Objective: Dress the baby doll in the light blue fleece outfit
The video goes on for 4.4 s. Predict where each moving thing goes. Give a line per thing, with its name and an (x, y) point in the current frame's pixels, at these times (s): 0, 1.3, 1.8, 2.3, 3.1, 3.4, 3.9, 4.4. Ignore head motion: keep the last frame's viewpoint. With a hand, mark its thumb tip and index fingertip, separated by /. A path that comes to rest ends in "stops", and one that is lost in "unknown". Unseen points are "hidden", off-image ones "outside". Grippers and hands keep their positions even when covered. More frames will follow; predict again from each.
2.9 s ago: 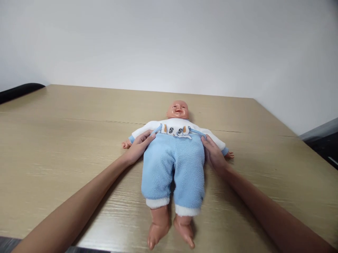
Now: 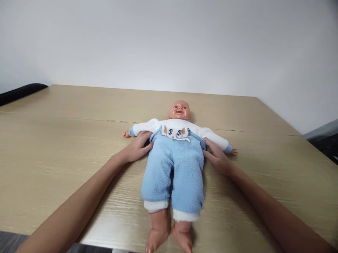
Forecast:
left hand: (157, 142)/(155, 143) (159, 135)/(160, 140) (160, 135)/(160, 139) unknown
right hand: (199, 150)/(201, 151) (200, 143)/(197, 143) (201, 142)/(197, 142) (203, 142)/(201, 142) (204, 140)/(203, 144) (201, 128)/(201, 133) (170, 119)/(169, 119) (149, 129)/(147, 129)

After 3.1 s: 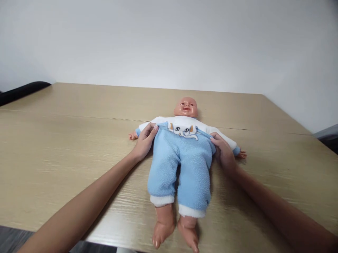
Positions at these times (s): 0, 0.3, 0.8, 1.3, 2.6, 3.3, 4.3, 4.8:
left hand: (159, 126)/(159, 132) (157, 126)/(159, 128) (157, 131)/(157, 130) (158, 132)/(158, 132) (151, 124)/(152, 128) (155, 121)/(155, 125) (171, 117)/(169, 119) (171, 118)/(169, 121)
right hand: (211, 139)/(210, 142) (208, 127)/(207, 132) (175, 117)/(175, 118) (153, 128)/(151, 127) (162, 120)/(164, 122) (171, 120)/(175, 122) (176, 119)/(178, 122) (177, 118)/(180, 121)

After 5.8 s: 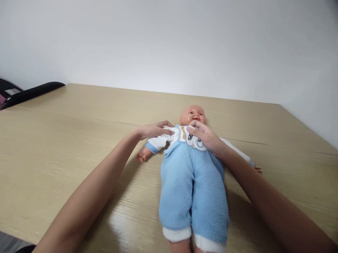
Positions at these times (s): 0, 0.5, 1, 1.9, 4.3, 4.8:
left hand: (176, 133)/(174, 130) (172, 132)/(171, 126) (166, 151)/(168, 145) (222, 147)/(216, 140) (214, 131)/(210, 122) (208, 129)/(207, 122)
right hand: (186, 127)/(189, 130) (186, 127)/(190, 131) (186, 128)/(190, 131) (230, 158)/(231, 146) unknown

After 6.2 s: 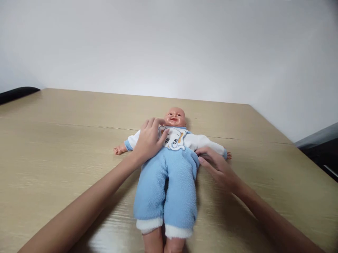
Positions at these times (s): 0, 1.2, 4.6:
baby doll in white top: (170, 155) (171, 155) (137, 139)
light blue fleece overalls: (167, 179) (168, 179) (125, 159)
left hand: (168, 131)/(167, 126) (197, 140)/(197, 132) outside
right hand: (200, 159)/(197, 156) (213, 156)/(218, 142) (158, 142)/(159, 146)

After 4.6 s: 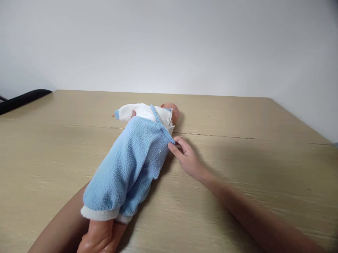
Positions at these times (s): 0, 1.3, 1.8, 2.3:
baby doll in white top: (145, 141) hidden hidden (170, 148)
light blue fleece overalls: (133, 163) hidden hidden (164, 176)
right hand: (169, 144)/(169, 148) (181, 165)/(186, 167) (202, 172)/(207, 176) (202, 169)/(206, 172)

